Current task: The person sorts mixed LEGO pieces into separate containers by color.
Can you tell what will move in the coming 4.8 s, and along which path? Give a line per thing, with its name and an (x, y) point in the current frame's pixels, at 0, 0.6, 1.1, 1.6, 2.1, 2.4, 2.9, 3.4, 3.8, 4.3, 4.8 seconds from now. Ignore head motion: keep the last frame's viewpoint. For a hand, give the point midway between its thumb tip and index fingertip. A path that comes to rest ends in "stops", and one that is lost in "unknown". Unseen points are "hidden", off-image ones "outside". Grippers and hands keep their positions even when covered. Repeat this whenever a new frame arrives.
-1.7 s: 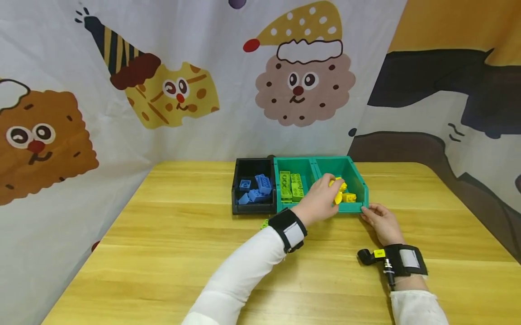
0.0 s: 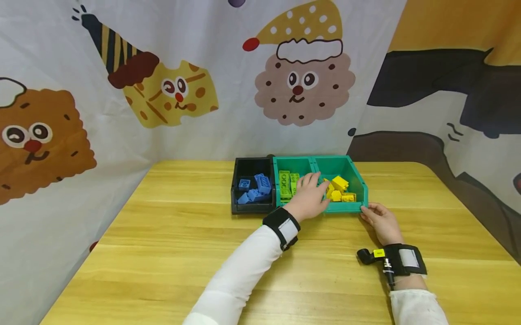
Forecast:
lime green LEGO brick: (272, 228) (272, 228) (272, 228) (272, 228) (278, 234) (277, 239) (282, 243) (284, 234) (295, 218) (294, 182) (290, 179)
left hand: (332, 191) (303, 198) (298, 219) (288, 228) (283, 236) (281, 240) (280, 241) (282, 234) (292, 218) (295, 181) (293, 179)

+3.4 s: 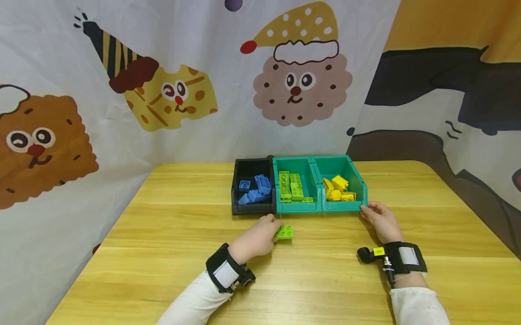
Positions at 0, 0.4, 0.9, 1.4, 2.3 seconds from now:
lime green LEGO brick: (283, 233) (294, 216) (293, 181) (289, 178) (284, 175)
left hand: (282, 233) (292, 218) (294, 181) (293, 179) (299, 195)

